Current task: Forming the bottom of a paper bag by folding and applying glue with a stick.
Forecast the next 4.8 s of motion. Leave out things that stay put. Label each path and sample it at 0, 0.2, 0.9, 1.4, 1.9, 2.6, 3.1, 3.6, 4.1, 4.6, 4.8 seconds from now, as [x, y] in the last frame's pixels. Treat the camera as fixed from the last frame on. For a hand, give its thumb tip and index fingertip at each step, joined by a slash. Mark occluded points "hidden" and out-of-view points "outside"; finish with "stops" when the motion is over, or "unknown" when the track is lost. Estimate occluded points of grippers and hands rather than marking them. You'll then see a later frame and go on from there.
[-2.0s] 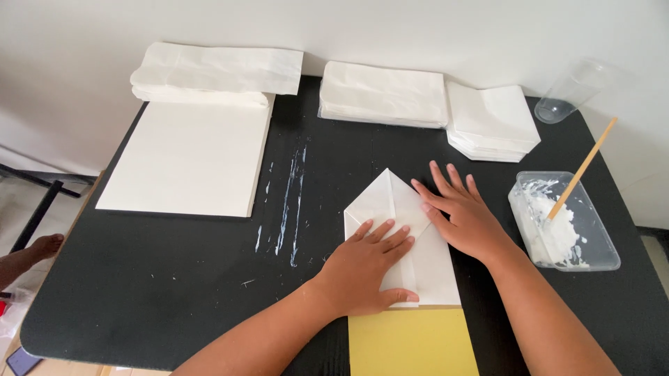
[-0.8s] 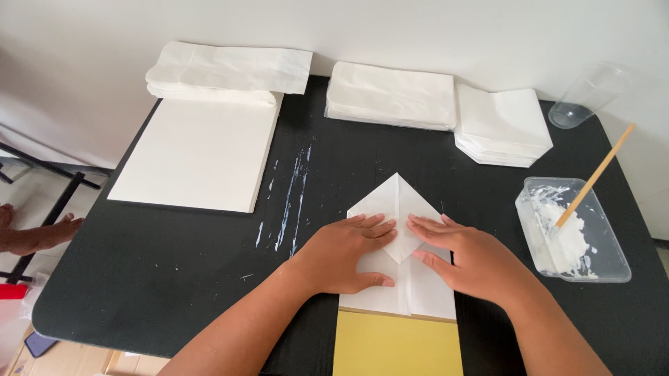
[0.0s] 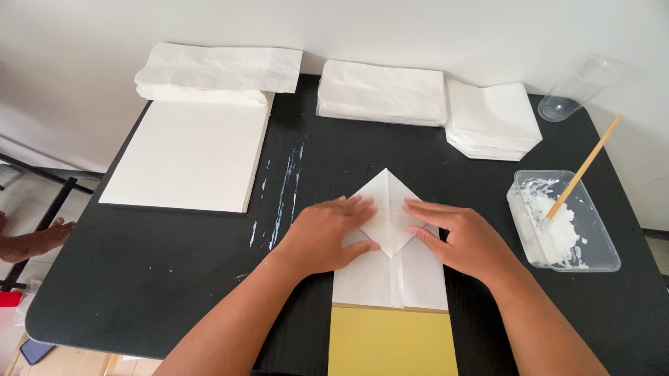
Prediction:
yellow cardboard insert: [392, 342] [397, 343] [394, 354] [389, 345] [390, 344] [391, 342] [390, 343] [385, 347] [382, 347] stops
left hand: [375, 246]/[374, 211] [370, 244]/[366, 218] [390, 211]/[377, 173] [372, 242]/[366, 199] [363, 236]/[344, 197] [374, 247]/[376, 228] [375, 247]/[381, 236] [372, 240]/[377, 233] [369, 231]/[377, 219] [368, 233]/[376, 227] [370, 235]/[374, 232]
right hand: [415, 230]/[403, 207] [415, 225]/[405, 208] [402, 233]/[392, 215] [408, 228]/[402, 210] [407, 232]/[404, 210] [385, 268]/[380, 237] [393, 247]/[389, 242] [393, 235]/[389, 239] [394, 222]/[391, 223] [394, 219]/[390, 216] [394, 218]/[390, 216]

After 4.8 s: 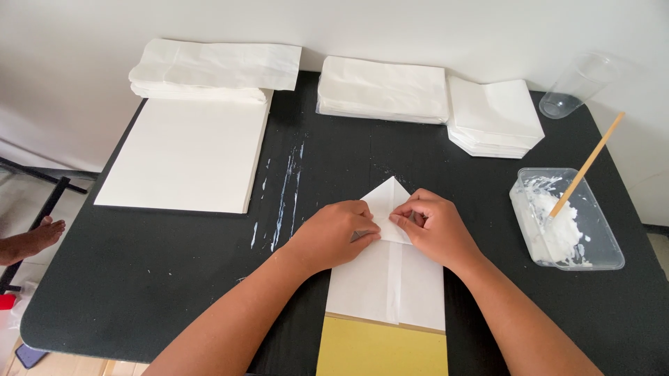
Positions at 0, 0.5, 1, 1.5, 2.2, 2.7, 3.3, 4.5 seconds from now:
white paper bag: [388, 257] [391, 247] [385, 234] stops
yellow cardboard insert: [383, 349] [398, 343] [394, 335] stops
left hand: [372, 236]/[377, 232] [367, 233]/[370, 227] [362, 221]/[364, 215] [387, 251]/[385, 214] [393, 254]/[389, 208] [379, 240]/[368, 206] [387, 245]/[378, 201] [380, 243]/[370, 210]
right hand: [397, 218]/[392, 215] [393, 244]/[387, 227] [402, 238]/[396, 216] [396, 244]/[392, 224] [398, 245]/[394, 222] [402, 243]/[396, 220] [414, 238]/[410, 213] [402, 237]/[396, 219]

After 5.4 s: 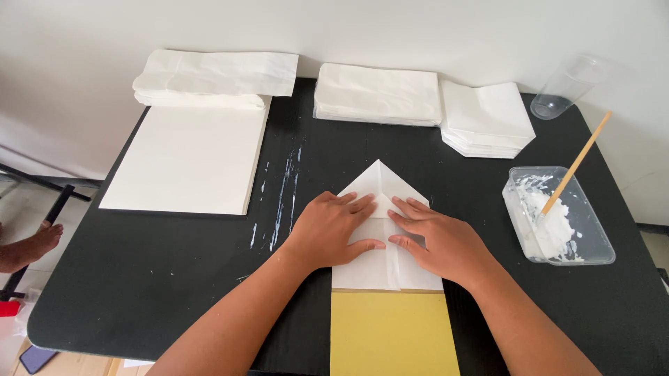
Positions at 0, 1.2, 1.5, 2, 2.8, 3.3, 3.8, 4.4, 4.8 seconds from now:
white paper bag: [385, 232] [381, 230] [383, 230] [383, 229] [394, 243] [392, 253] [389, 248] [389, 242] [386, 241]
yellow cardboard insert: [391, 333] [390, 333] [391, 333] [388, 333] [396, 341] [398, 349] [399, 343] [402, 341] [394, 340]
left hand: [382, 244]/[375, 207] [375, 240]/[368, 212] [380, 245]/[374, 212] [376, 226]/[374, 209] [388, 211]/[370, 186] [390, 196]/[385, 185] [383, 184]/[383, 179] [380, 188]/[382, 171] [379, 181]/[380, 182]
right hand: [394, 238]/[389, 218] [397, 232]/[399, 212] [391, 238]/[388, 218] [403, 204]/[405, 209] [403, 228]/[417, 193] [400, 234]/[406, 190] [393, 231]/[391, 204] [396, 221]/[384, 215] [396, 224]/[381, 215]

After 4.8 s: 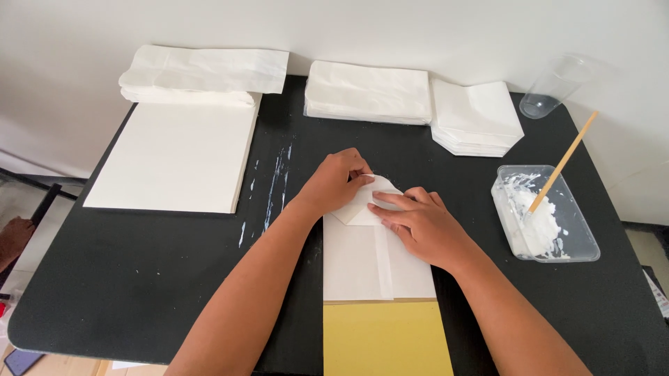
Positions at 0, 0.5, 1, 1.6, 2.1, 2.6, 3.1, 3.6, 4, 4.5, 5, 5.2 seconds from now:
left hand: [370, 179]/[371, 180] [371, 190]/[375, 186] [368, 174]/[370, 173] [367, 173]/[370, 170] [370, 181]/[371, 182] [367, 192]/[371, 193] [363, 202]/[374, 204] [366, 219]/[365, 207] [367, 226]/[371, 216] [361, 226]/[371, 215] stops
right hand: [386, 222]/[372, 213] [380, 234]/[371, 214] [379, 233]/[371, 214] [377, 235]/[370, 214] [377, 234]/[371, 213] [381, 233]/[372, 213] [381, 231]/[371, 212] [389, 215]/[385, 200] [381, 222]/[373, 211] [384, 221]/[388, 195] [386, 219]/[398, 188] [378, 225]/[370, 202]

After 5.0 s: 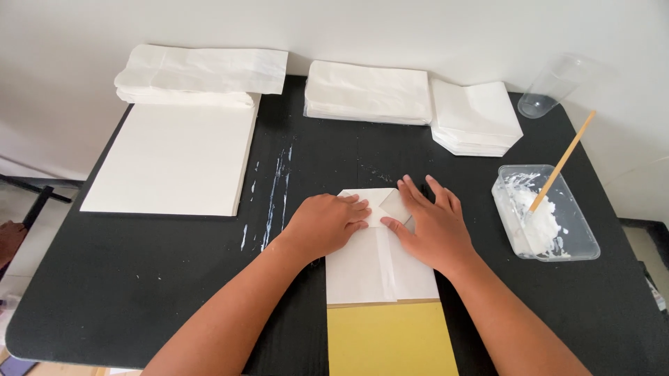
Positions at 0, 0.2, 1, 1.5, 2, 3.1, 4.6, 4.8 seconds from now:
left hand: [362, 225]/[368, 213] [363, 224]/[369, 212] [379, 242]/[373, 201] [365, 223]/[368, 209] stops
right hand: [388, 219]/[399, 187] [381, 225]/[372, 202] [381, 225]/[372, 202] [390, 223]/[378, 201] [391, 222]/[385, 198] [391, 220]/[385, 197] [573, 176]/[552, 171] [575, 171]/[558, 165]

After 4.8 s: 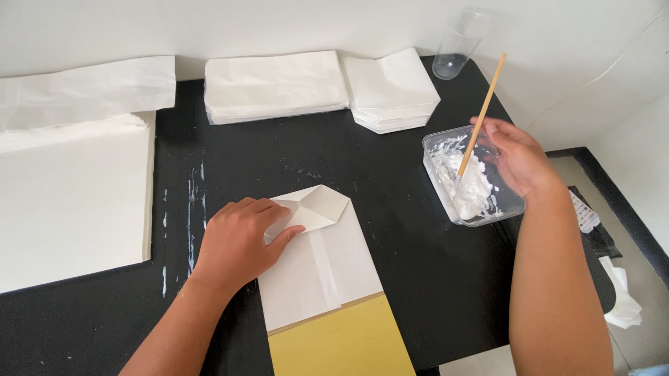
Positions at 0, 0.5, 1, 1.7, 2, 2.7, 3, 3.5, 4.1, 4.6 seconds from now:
wooden glue stick: [482, 118] [551, 92] [549, 105] [576, 122] [562, 112] [565, 118] [566, 123] [565, 120] [576, 123] [565, 122]
right hand: [488, 126]/[472, 123] [533, 108]/[535, 106] [501, 127]/[533, 127] [570, 114]/[555, 126] [543, 110]/[530, 119] [536, 116]/[548, 128] [533, 116]/[554, 134] [548, 112]/[553, 129] [576, 107]/[578, 121] [558, 114]/[553, 127]

